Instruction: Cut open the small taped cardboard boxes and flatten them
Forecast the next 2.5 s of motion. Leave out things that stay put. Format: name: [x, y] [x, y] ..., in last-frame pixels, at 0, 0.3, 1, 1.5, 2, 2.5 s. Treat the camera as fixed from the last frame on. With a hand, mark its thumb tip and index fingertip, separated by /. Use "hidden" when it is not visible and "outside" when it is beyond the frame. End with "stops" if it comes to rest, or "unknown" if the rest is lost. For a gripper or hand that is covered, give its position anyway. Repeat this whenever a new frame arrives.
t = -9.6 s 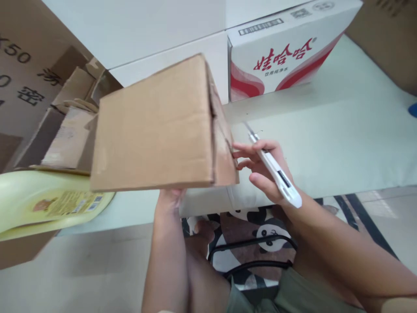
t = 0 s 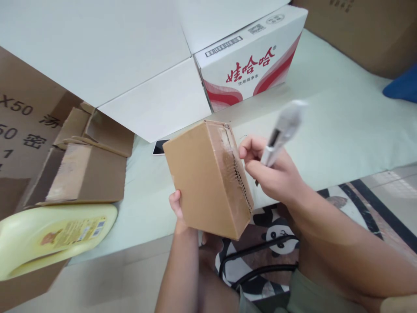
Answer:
small taped brown cardboard box: [208, 178] [207, 177] [207, 175] [205, 173] [198, 171] [189, 169]
white utility knife: [279, 139] [234, 152] [238, 148] [240, 158] [242, 166] hidden
left hand: [174, 190]/[191, 177] [178, 188]/[192, 174] [180, 187]/[193, 176] [177, 186]/[189, 174] [171, 185]/[183, 171] [167, 185]/[179, 174]
right hand: [246, 167]/[243, 162] [238, 170]/[239, 168] [242, 160]/[244, 164] [246, 166]/[247, 166] [242, 171]/[247, 168] [220, 173]/[219, 169]

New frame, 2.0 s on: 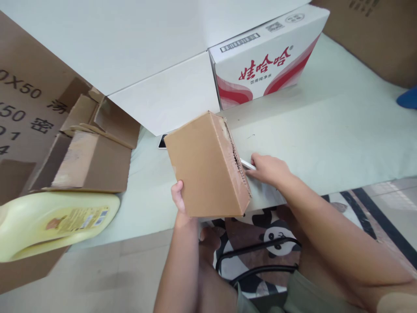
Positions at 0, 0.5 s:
small taped brown cardboard box: [206, 167] [198, 163]
right hand: [248, 170]/[253, 167] [229, 170]/[227, 166]

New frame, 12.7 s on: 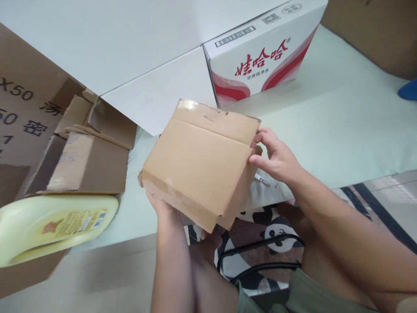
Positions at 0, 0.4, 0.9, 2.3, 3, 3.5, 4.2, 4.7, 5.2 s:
small taped brown cardboard box: [201, 163] [207, 163] [211, 176] [202, 165] [195, 166] [374, 80] [345, 29] stops
small open-topped cardboard box: [79, 165] [79, 165] [79, 165] [79, 165] [79, 165] [79, 165] [79, 165] [79, 165] [101, 161]
left hand: [156, 171]/[155, 167] [151, 178]/[165, 166] [154, 177]/[160, 162] unknown
right hand: [245, 161]/[244, 145] [246, 147]/[242, 141] [248, 141]/[250, 155] [240, 146]/[247, 159] [247, 145]/[259, 129] outside [272, 99]/[273, 97] [99, 184]/[79, 180] [103, 183]/[114, 177]

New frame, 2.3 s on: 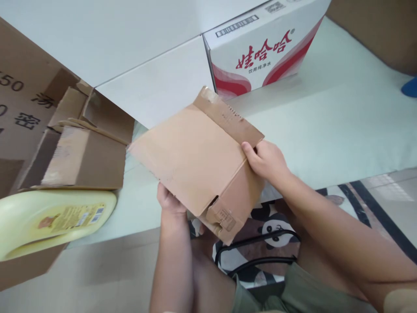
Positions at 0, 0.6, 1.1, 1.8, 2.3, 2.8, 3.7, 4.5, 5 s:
small taped brown cardboard box: [201, 162] [194, 162] [377, 76] [351, 22] stops
small open-topped cardboard box: [77, 160] [77, 160] [77, 160] [77, 160] [77, 160] [98, 156] [197, 175] [180, 159] [204, 157]
right hand: [240, 142]/[247, 155] [247, 141]/[259, 125] outside [274, 93]/[275, 92] [95, 179]/[75, 174] [100, 178]/[111, 172] [223, 183]/[225, 145] [224, 191]/[209, 181] [231, 191]/[218, 177]

